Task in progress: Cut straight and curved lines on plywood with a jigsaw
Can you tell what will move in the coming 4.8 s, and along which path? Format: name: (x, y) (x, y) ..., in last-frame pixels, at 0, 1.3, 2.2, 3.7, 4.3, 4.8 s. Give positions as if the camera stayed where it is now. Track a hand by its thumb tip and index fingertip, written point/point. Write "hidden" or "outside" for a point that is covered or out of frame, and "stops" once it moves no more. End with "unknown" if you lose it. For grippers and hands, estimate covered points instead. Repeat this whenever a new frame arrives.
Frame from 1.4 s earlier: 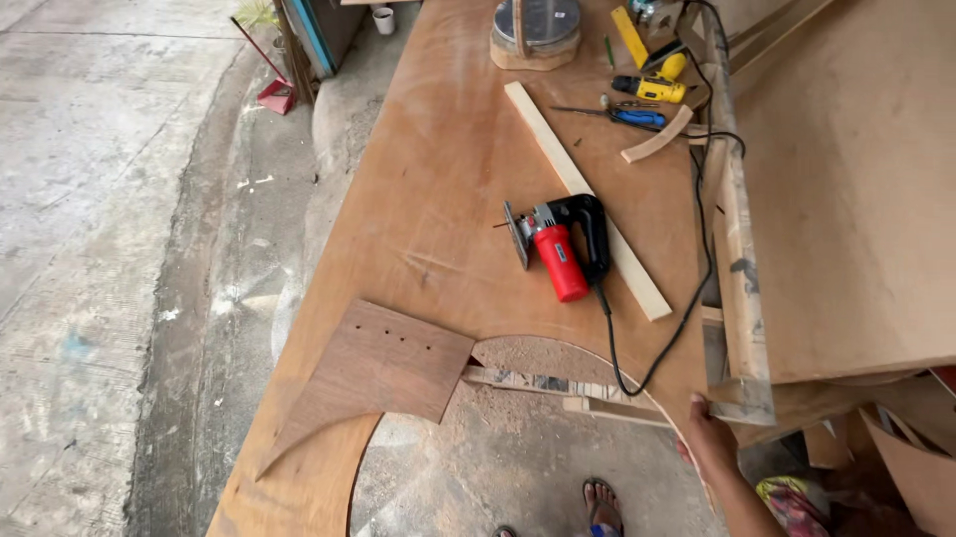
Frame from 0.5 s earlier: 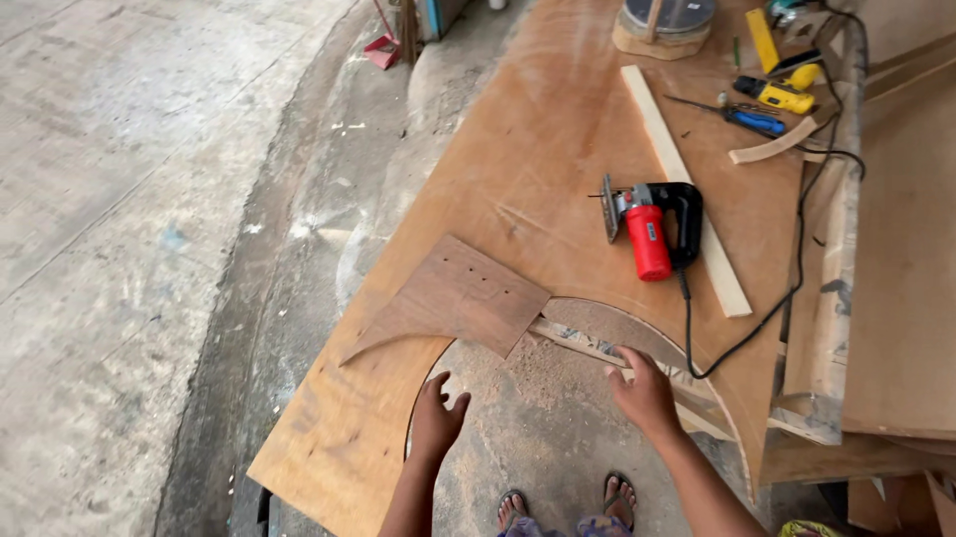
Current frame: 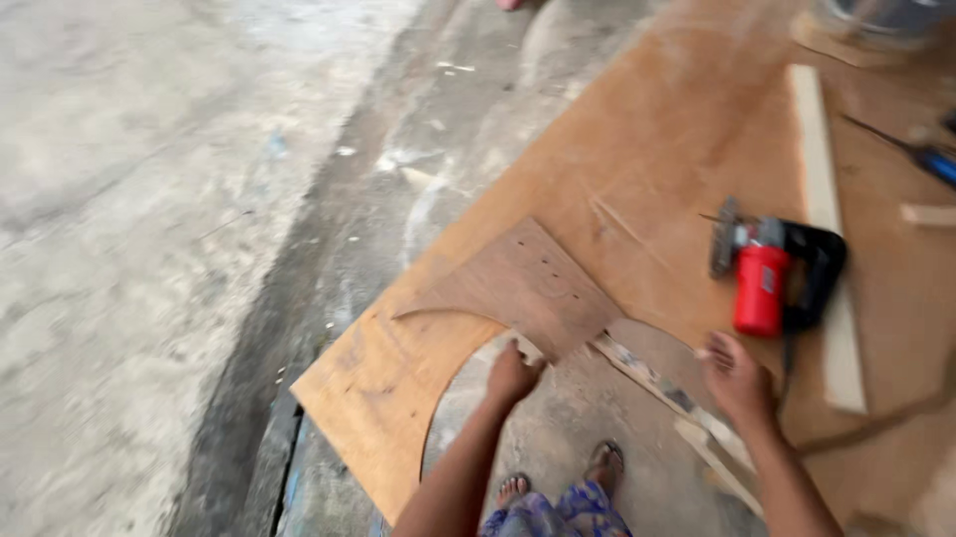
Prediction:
red and black jigsaw: (774, 272) hidden (774, 375) (786, 427) (694, 388) (686, 399)
small dark plywood piece with drawn pattern: (517, 288) (550, 308) (513, 323) (559, 292) (494, 311) (496, 310)
left hand: (545, 362)/(518, 346) (553, 347)/(538, 354) (495, 347)/(491, 361) (541, 320)/(536, 335) (489, 345)/(489, 364) (490, 345)/(490, 363)

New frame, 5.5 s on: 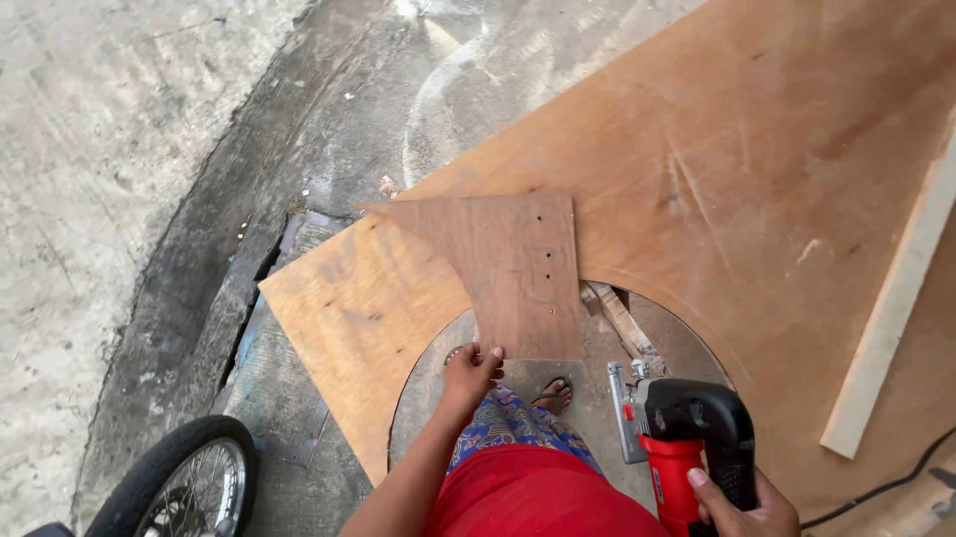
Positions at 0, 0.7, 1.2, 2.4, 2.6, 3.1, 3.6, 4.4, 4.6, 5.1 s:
red and black jigsaw: (684, 436) (662, 422) (665, 429) (606, 397) (604, 388) (590, 376) (589, 374) (572, 360) stops
small dark plywood piece with drawn pattern: (508, 261) (502, 259) (501, 260) (454, 313) (450, 311) (442, 315) stops
left hand: (496, 342)/(493, 351) (471, 342)/(472, 347) (488, 343)/(489, 344) (452, 276)/(410, 241) (447, 282)/(404, 251) (443, 282)/(401, 255) (443, 270)/(401, 249) stops
right hand: (695, 467)/(701, 481) (677, 450)/(686, 446) (676, 459)/(685, 454) (609, 426)/(622, 405) (604, 417)/(618, 398) (589, 402)/(607, 379) (594, 394)/(605, 395) (571, 369)/(613, 329) stops

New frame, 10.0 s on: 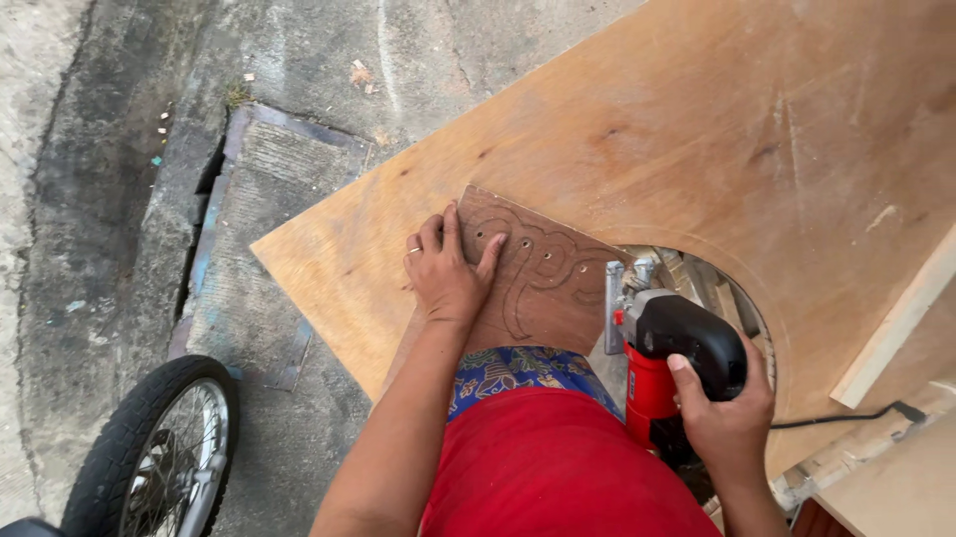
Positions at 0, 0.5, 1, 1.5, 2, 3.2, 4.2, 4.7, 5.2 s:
red and black jigsaw: (669, 355) (672, 348) (673, 346) (674, 345) (673, 344) (676, 342) (679, 336) stops
right hand: (680, 358)/(720, 329) (678, 357)/(722, 319) (681, 353)/(723, 315) (681, 353)/(719, 320) (680, 351)/(719, 313) (682, 349)/(724, 307) (683, 345)/(727, 303) stops

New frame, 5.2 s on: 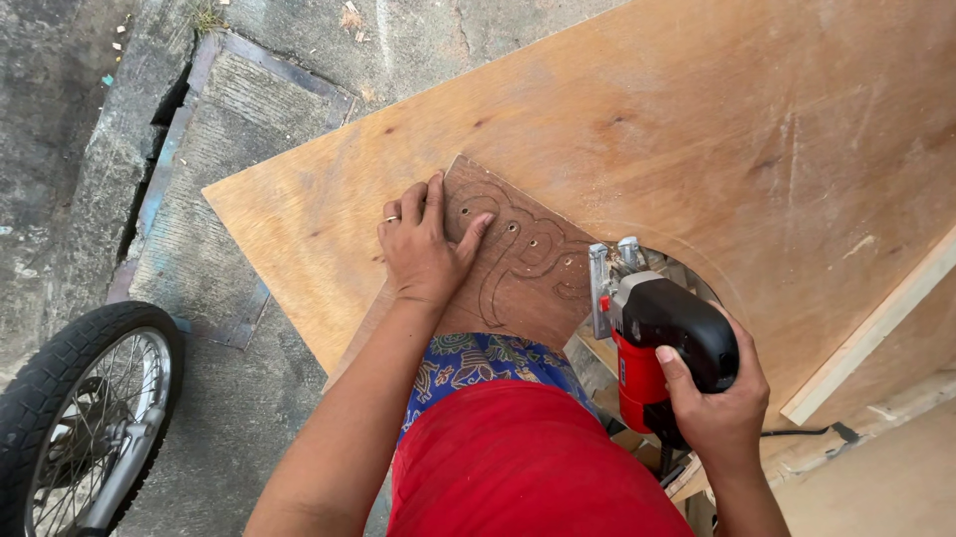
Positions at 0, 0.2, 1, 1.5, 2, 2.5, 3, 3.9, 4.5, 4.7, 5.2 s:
red and black jigsaw: (660, 343) (661, 341) (664, 337) (664, 332) (660, 338) (663, 334) (666, 336) (672, 323) stops
small dark plywood piece with drawn pattern: (476, 265) (476, 264) (477, 263) (472, 255) stops
left hand: (490, 215)/(438, 175) (489, 214)/(438, 175) (491, 212)/(439, 170) (494, 200)/(447, 157) (503, 194)/(456, 148) stops
right hand: (665, 351)/(710, 310) (665, 350)/(710, 308) (670, 349)/(714, 302) (669, 347)/(712, 300) (669, 349)/(712, 301) (671, 346)/(709, 296) (676, 342)/(711, 290) (680, 335)/(710, 278) stops

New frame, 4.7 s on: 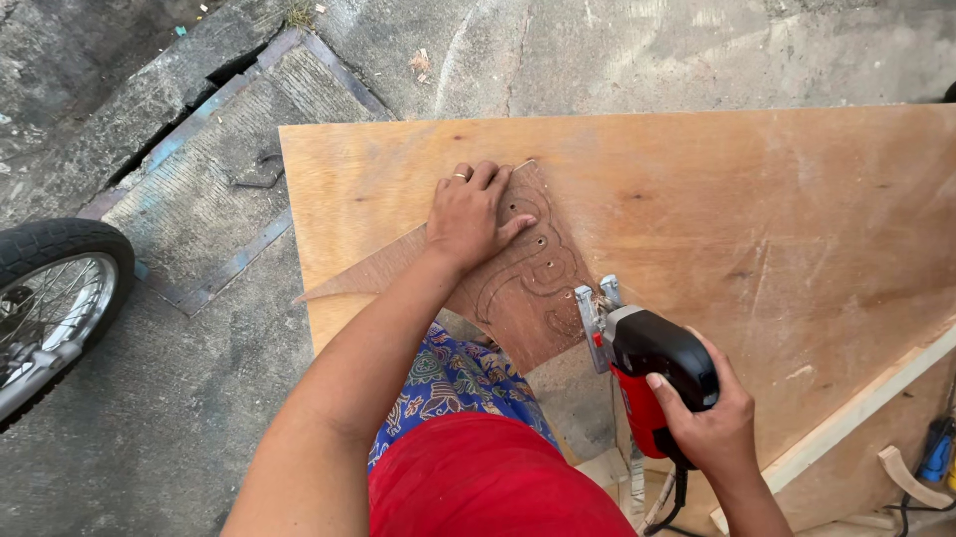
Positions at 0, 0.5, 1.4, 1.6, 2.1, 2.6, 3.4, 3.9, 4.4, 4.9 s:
red and black jigsaw: (648, 367) (652, 366) (659, 363) (659, 362) (658, 361) (644, 422) (627, 420) stops
small dark plywood piece with drawn pattern: (485, 261) (485, 261) (483, 266) (483, 266) (485, 262) (520, 271) (527, 252) stops
left hand: (535, 220)/(506, 170) (534, 222)/(507, 170) (468, 333)/(468, 337) (488, 367)/(482, 357) (533, 336)/(529, 323) (537, 356)/(524, 331) (522, 304)/(521, 305) (520, 303)/(516, 309) (520, 301)/(509, 313) (519, 302)/(508, 313)
right hand: (655, 377)/(689, 332) (659, 378)/(690, 332) (659, 386)/(692, 335) (659, 388)/(694, 337) (658, 390)/(693, 338) (651, 440)/(690, 407) (630, 429)/(670, 405) stops

